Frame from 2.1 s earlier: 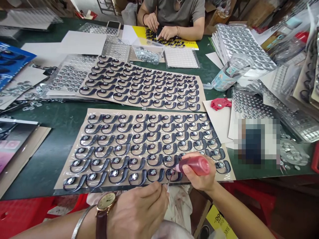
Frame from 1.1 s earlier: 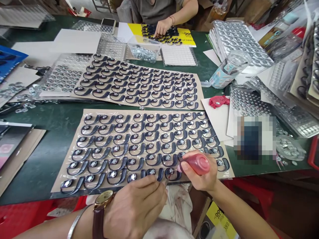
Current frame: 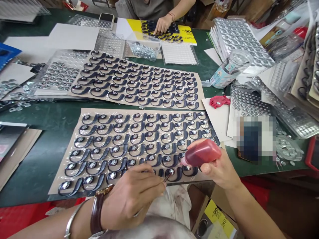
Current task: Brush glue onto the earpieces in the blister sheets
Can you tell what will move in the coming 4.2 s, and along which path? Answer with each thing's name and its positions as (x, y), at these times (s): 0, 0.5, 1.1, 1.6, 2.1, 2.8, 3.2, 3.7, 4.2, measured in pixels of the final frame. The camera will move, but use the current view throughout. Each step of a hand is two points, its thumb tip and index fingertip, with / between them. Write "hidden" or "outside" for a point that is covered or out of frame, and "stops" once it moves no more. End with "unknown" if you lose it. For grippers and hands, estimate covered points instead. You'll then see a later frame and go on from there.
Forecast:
red glue squeeze bottle: (201, 153) (192, 143) (183, 147) (184, 145) (188, 143) (189, 144) (187, 145) (188, 145) (237, 130)
thin metal tweezers: (164, 180) (162, 169) (163, 167) (163, 165) (165, 165) (164, 164) (162, 163) (146, 164) (155, 166)
left hand: (158, 192)/(170, 192) (152, 190)/(163, 181) (156, 190)/(165, 179) (156, 186)/(166, 178) (152, 181)/(166, 177) (151, 177)/(168, 175) (155, 170)/(167, 170) (156, 163)/(166, 163) (155, 168)/(166, 168)
right hand: (197, 168)/(189, 151) (180, 146)/(180, 143) (172, 150)/(174, 148) (174, 147)/(175, 146) (177, 144)/(179, 145) (178, 144)/(180, 146) (177, 145)/(179, 148) (178, 155)/(179, 148) (241, 127)/(223, 127)

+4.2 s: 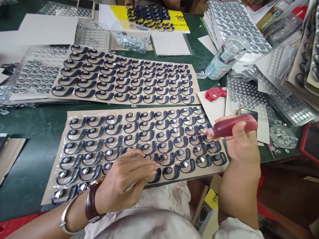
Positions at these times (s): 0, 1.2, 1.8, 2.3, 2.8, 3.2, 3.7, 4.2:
red glue squeeze bottle: (233, 125) (176, 133) (180, 129) (177, 129) (180, 129) (180, 129) (180, 129) (176, 132)
thin metal tweezers: (150, 170) (158, 156) (158, 155) (158, 153) (158, 152) (158, 152) (157, 152) (151, 152)
left hand: (149, 172)/(161, 171) (152, 181)/(162, 169) (152, 179)/(162, 168) (152, 177)/(162, 166) (150, 172)/(162, 163) (151, 172)/(162, 163) (147, 168)/(161, 162) (148, 156)/(158, 155)
right hand: (237, 122)/(219, 122) (165, 137)/(167, 136) (168, 131)/(169, 131) (167, 131)/(169, 132) (170, 130)/(174, 135) (170, 130)/(174, 135) (170, 130)/(172, 135) (165, 135)/(167, 135)

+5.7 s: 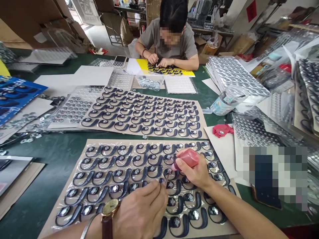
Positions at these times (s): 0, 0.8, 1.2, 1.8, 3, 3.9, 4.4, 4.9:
red glue squeeze bottle: (186, 159) (186, 159) (187, 158) (188, 157) (188, 159) (229, 147) (185, 141) (183, 144)
thin metal tweezers: (166, 181) (167, 181) (167, 180) (167, 181) (167, 178) (164, 178) (163, 163) (166, 166)
left hand: (162, 213)/(171, 197) (163, 214)/(172, 197) (163, 212)/(172, 196) (161, 207)/(171, 195) (155, 193)/(171, 189) (153, 193)/(166, 192) (155, 176)/(168, 172) (165, 189)/(171, 177)
right hand: (177, 162)/(177, 159) (177, 161)/(177, 158) (178, 159)/(179, 158) (179, 157)/(181, 161) (179, 159)/(180, 163) (225, 148)/(217, 145) (175, 143)/(177, 142) (174, 146)/(175, 146)

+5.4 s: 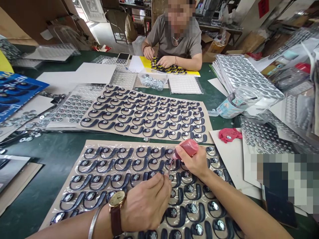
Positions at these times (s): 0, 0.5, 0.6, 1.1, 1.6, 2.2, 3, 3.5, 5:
red glue squeeze bottle: (187, 149) (190, 148) (190, 148) (189, 147) (190, 148) (187, 149) (191, 134) (185, 139) (187, 137)
thin metal tweezers: (168, 173) (169, 172) (169, 172) (169, 170) (168, 169) (153, 178) (167, 160) stops
left hand: (165, 200)/(173, 186) (164, 199)/(173, 186) (164, 200)/(173, 187) (165, 194)/(174, 184) (159, 188)/(173, 182) (160, 174)/(169, 172) (159, 173)/(169, 167) (164, 181)/(172, 170) (163, 178)/(171, 170)
right hand: (177, 148)/(178, 151) (180, 146)/(180, 151) (180, 146)/(181, 151) (180, 146)/(182, 154) (181, 146)/(182, 157) (177, 148)/(181, 156) (183, 131)/(183, 137) (176, 139)/(176, 141) (179, 136)/(179, 141)

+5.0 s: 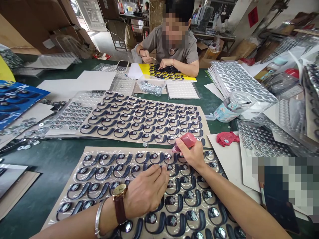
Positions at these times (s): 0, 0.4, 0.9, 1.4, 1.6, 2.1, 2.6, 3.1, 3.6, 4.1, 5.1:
red glue squeeze bottle: (185, 142) (186, 142) (187, 142) (187, 143) (186, 143) (184, 146) (247, 162) (271, 209) (201, 216) (182, 222) (182, 215)
thin metal tweezers: (167, 165) (167, 165) (166, 165) (156, 167) (156, 167) (147, 164) (115, 208) outside outside outside outside
left hand: (163, 184)/(171, 176) (163, 183)/(171, 175) (158, 179)/(171, 173) (160, 167)/(167, 165) (160, 167)/(167, 165) (159, 162)/(164, 160) (132, 198)/(143, 192) outside outside outside outside
right hand: (177, 141)/(178, 146) (178, 141)/(179, 149) (178, 141)/(180, 150) (178, 142)/(180, 150) (178, 142)/(179, 150) (176, 147)/(177, 147) (251, 155)/(236, 158) (264, 199)/(255, 205) (195, 214)/(191, 203) (169, 223)/(169, 216) (170, 217)/(170, 212)

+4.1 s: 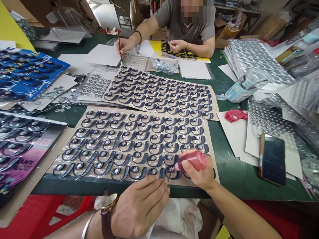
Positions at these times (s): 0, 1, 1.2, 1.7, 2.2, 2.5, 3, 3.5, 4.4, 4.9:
red glue squeeze bottle: (192, 161) (191, 160) (192, 160) (195, 159) (195, 159) (195, 159) (194, 163) (192, 140) (187, 144) (189, 143)
thin metal tweezers: (168, 180) (170, 180) (170, 180) (170, 177) (169, 178) (168, 179) (164, 175) (165, 164) stops
left hand: (162, 206)/(171, 194) (163, 211)/(172, 197) (162, 211)/(172, 196) (162, 209)/(172, 195) (161, 200)/(171, 190) (160, 195)/(172, 189) (158, 182)/(169, 181) (157, 182)/(167, 175) (160, 182)/(168, 175) (161, 180)/(168, 173)
right hand: (182, 162)/(181, 159) (182, 161)/(182, 157) (183, 159)/(183, 157) (185, 158)/(185, 157) (185, 157)/(185, 158) (185, 158)/(184, 160) (183, 166)/(185, 160) (182, 143)/(182, 142) (177, 145)/(177, 144) (179, 144)/(179, 142)

